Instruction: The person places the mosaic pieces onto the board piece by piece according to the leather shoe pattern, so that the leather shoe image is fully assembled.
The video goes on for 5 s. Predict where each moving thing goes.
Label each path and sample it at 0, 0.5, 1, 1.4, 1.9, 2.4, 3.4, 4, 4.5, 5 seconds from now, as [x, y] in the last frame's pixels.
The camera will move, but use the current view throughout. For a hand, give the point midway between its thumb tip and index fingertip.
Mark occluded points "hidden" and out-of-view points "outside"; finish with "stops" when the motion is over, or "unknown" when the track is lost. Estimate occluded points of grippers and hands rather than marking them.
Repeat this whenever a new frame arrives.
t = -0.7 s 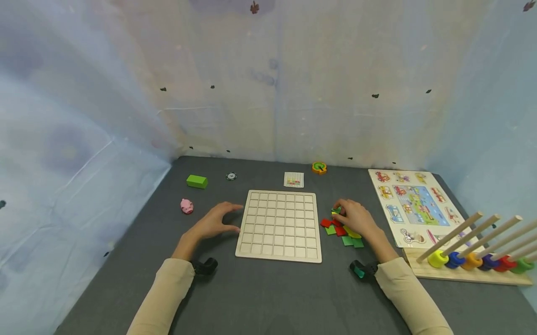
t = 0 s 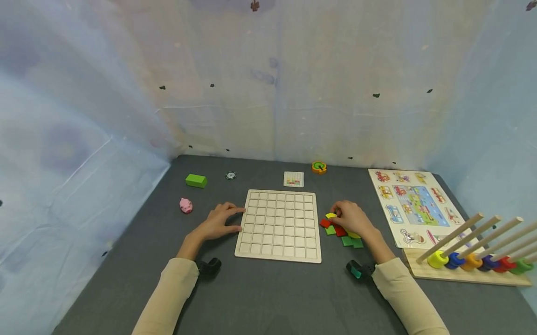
yellow triangular mosaic piece: [331, 216] [303, 211] [267, 216] [260, 220] stops
yellow triangular mosaic piece: [354, 235] [354, 235] [354, 235] [354, 235] [354, 235] [354, 235] [354, 235] [353, 234] [350, 230] [311, 221]
right hand: [327, 217] [299, 212] [265, 214] [256, 216] [259, 216] [294, 211] [347, 225] [353, 234] [347, 232] [307, 219]

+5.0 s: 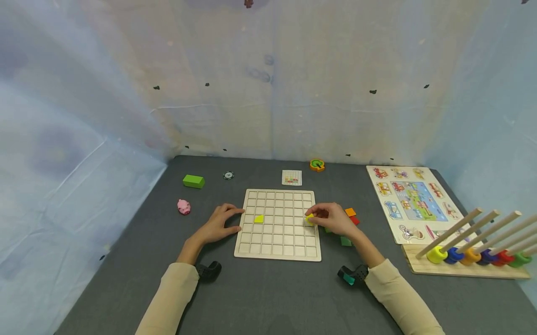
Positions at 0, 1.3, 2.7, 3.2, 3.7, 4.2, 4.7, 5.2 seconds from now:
yellow triangular mosaic piece: [310, 220] [278, 219] stops
orange square mosaic piece: [350, 212] [350, 212] hidden [349, 212] [349, 212] [329, 207] [280, 219] [257, 229]
right hand: [306, 218] [272, 219] [330, 208] [343, 209] [346, 212] [324, 209] [276, 222] [254, 234]

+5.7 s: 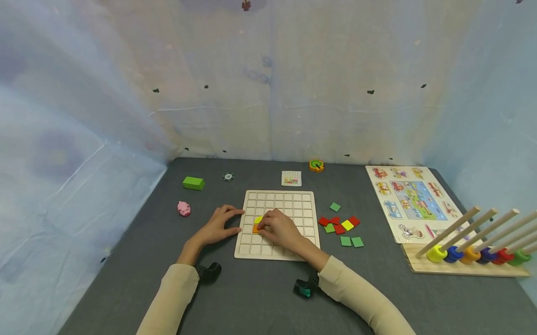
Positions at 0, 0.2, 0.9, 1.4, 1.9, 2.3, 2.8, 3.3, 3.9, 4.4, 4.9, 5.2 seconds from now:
yellow square mosaic piece: [347, 225] [347, 225] [347, 225] [347, 225] [346, 225] [345, 225] [324, 219] [282, 225] [266, 230] stops
right hand: [254, 232] [254, 232] [289, 212] [320, 212] [341, 224] [344, 225] [320, 221] [278, 227] [265, 234] [265, 230] [292, 214] [312, 210]

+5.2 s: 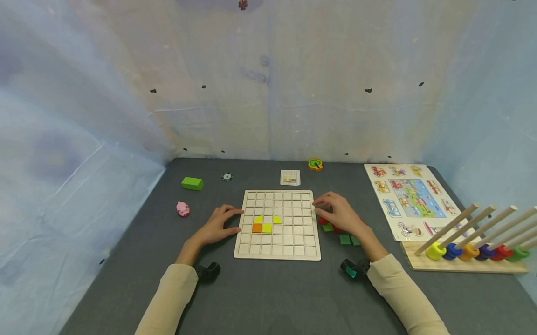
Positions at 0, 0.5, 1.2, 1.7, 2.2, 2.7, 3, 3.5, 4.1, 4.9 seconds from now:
green square mosaic piece: [334, 206] [334, 206] [326, 205] [294, 215] [263, 236] [259, 241] stops
right hand: [311, 209] [330, 206] [322, 206] [290, 217] [260, 238] [257, 245] [251, 245] [253, 242] [295, 219] [318, 220]

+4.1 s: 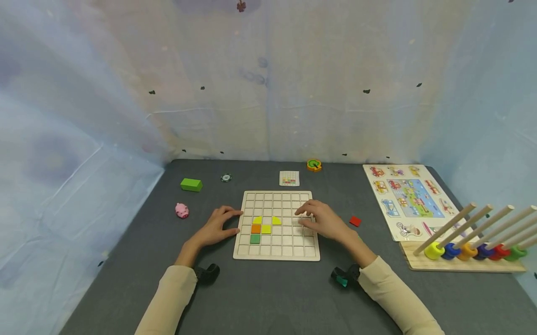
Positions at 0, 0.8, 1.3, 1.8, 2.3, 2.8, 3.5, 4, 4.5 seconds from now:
red square mosaic piece: [322, 220] [323, 220] [302, 220] [272, 236] [269, 240] stops
right hand: [294, 220] [317, 220] [297, 222] [269, 240] [267, 245] [263, 244] [288, 228] [319, 227] [329, 230]

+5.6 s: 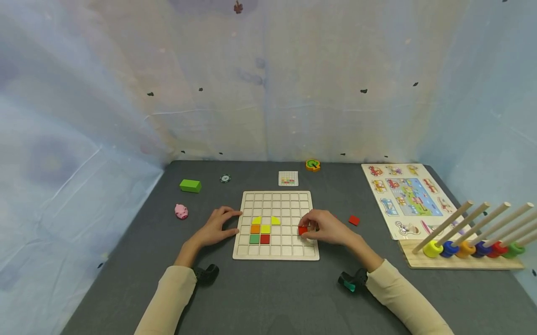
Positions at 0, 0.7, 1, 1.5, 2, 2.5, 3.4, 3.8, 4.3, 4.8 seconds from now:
red square mosaic piece: [303, 230] [278, 239] stops
light green square mosaic piece: [326, 226] [326, 226] [326, 226] [326, 226] [326, 226] [325, 226] [290, 237] stops
right hand: [298, 233] [274, 243] [273, 244] [285, 232] [314, 225] [319, 227] [287, 240] [283, 245] [287, 236] [322, 226]

